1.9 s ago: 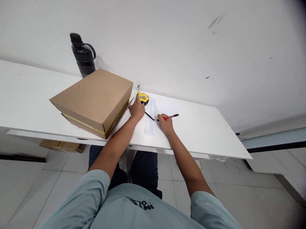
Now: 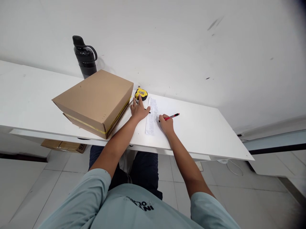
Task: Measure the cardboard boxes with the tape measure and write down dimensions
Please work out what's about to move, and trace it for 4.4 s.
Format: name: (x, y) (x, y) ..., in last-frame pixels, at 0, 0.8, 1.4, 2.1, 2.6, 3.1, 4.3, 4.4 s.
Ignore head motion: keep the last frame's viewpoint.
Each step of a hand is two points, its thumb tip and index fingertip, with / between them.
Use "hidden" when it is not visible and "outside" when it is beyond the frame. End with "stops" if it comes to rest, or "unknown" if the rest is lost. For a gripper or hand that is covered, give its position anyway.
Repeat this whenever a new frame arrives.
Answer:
yellow and black tape measure: (142, 94) (142, 94) (142, 94) (142, 94) (142, 95) (145, 106) (151, 113) (152, 114)
red and black pen: (169, 118) (170, 117) (165, 119) (159, 121) (165, 117) (161, 115) (172, 113) (172, 113)
left hand: (148, 107)/(140, 94) (149, 107)/(142, 94) (148, 110)/(143, 99) (137, 112)/(139, 107) (134, 109)/(139, 104) (153, 118)/(160, 117) (150, 108)/(151, 107) (151, 109)/(151, 107)
right hand: (160, 116)/(163, 121) (160, 115)/(165, 121) (158, 115)/(162, 123) (169, 120)/(167, 118) (168, 117)/(173, 112) (165, 114)/(163, 114) (149, 119)/(158, 108) (148, 120)/(159, 106)

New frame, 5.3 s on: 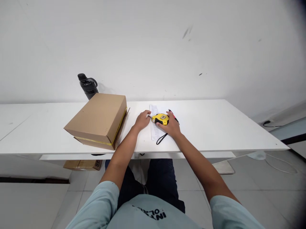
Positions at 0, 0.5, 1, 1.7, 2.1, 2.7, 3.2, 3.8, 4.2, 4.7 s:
cardboard box with yellow tape: (98, 121) (98, 121) (98, 121) (98, 121) (98, 121) (98, 121) (98, 121) (106, 127) (104, 125) (104, 124)
yellow and black tape measure: (161, 119) (162, 118) (162, 119) (169, 119) (135, 103) (119, 107) (108, 111) (117, 108) (117, 109) (128, 107)
left hand: (147, 117)/(151, 113) (144, 114)/(147, 108) (134, 107)/(136, 108) (143, 114)/(142, 111) unknown
right hand: (157, 122)/(166, 112) (157, 122)/(166, 114) (157, 125)/(165, 116) (160, 126)/(173, 118) (128, 115)/(131, 105) (123, 112)/(109, 110) (121, 115)/(104, 112) (123, 116)/(108, 111) (122, 116)/(111, 113) (131, 116)/(120, 111)

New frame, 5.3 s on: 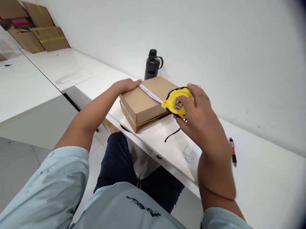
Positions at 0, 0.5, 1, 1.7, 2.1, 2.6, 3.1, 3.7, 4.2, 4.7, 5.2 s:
yellow and black tape measure: (178, 103) (168, 107) (165, 109) (162, 112) (162, 113) (156, 104) (159, 103) (161, 112) (162, 114) (190, 98) (198, 100)
left hand: (142, 80)/(134, 88) (144, 82)/(136, 90) (143, 81)/(135, 82) (143, 78)/(136, 90) (144, 78)/(136, 90) (143, 82)/(137, 90) (143, 84)/(137, 90) (144, 84)/(138, 92) (144, 84)/(138, 93) (141, 71)/(137, 81) (147, 87)/(137, 91)
right hand: (178, 112)/(173, 99) (168, 121)/(157, 106) (164, 121)/(154, 109) (157, 125)/(149, 119) (155, 125)/(147, 118) (151, 116)/(144, 113) (158, 118)/(152, 116) (155, 125)/(153, 125) (157, 128)/(153, 128) (181, 116)/(171, 114) (190, 108)/(192, 93)

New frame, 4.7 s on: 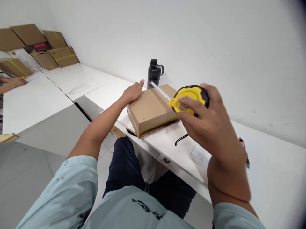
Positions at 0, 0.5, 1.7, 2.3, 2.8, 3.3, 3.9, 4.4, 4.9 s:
cardboard box with yellow tape: (152, 110) (152, 111) (160, 116) (160, 118) (160, 119) (161, 118) (161, 118) (161, 116) (164, 114)
yellow and black tape measure: (190, 102) (197, 103) (206, 95) (163, 105) (169, 102) (167, 108) (171, 108) (185, 114) (220, 133)
left hand: (144, 79)/(141, 88) (151, 93)/(141, 97) (161, 97)/(147, 98) (158, 85)/(152, 88) (160, 94)/(161, 90) (160, 96)/(161, 91) (160, 87)/(158, 95) (160, 93)/(157, 88) (160, 92)/(158, 87)
right hand: (183, 118)/(174, 117) (191, 110)/(191, 98) (191, 108)/(189, 97) (174, 116)/(160, 113) (176, 111)/(165, 103) (168, 115)/(162, 99) (169, 111)/(168, 97) (184, 114)/(180, 102) (215, 135)/(211, 118)

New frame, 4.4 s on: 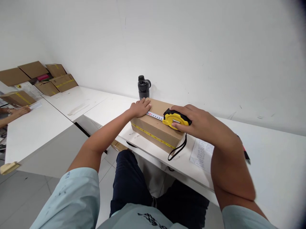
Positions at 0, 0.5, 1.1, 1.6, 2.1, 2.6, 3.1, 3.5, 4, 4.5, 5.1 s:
cardboard box with yellow tape: (157, 125) (159, 122) (161, 122) (160, 123) (155, 124) (155, 131) (152, 125) (146, 132) (152, 132) (156, 131) (156, 129)
yellow and black tape measure: (176, 120) (209, 133) (209, 129) (205, 132) (201, 140) (241, 166) outside (294, 182) (256, 172) (244, 164) (194, 142)
left hand: (151, 104)/(149, 99) (152, 103)/(150, 98) (152, 103)/(150, 98) (152, 103)/(150, 100) (140, 104)/(138, 97) (131, 123)/(124, 114) (170, 157)/(167, 140) (133, 138)/(130, 119) (143, 130)/(133, 114) (145, 130)/(142, 117) (143, 127)/(140, 115)
right hand: (172, 121)/(168, 110) (203, 136)/(197, 121) (203, 136)/(201, 120) (196, 136)/(200, 120) (195, 144)/(205, 120) (218, 163)/outside unknown

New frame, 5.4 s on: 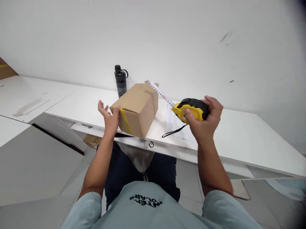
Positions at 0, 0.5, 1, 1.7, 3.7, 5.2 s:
cardboard box with yellow tape: (137, 109) (129, 103) (120, 107) (121, 106) (119, 98) (119, 98)
yellow and black tape measure: (190, 111) (166, 123) (153, 118) (154, 115) hidden (161, 106)
left hand: (117, 107)/(99, 99) (103, 112)/(103, 104) (105, 125)/(108, 122) (112, 127)/(109, 121) unknown
right hand: (184, 111)/(201, 98) (170, 116)/(174, 119) (150, 116)/(154, 115) (152, 115)/(158, 111) (183, 112)/(178, 120) (176, 116)/(180, 123)

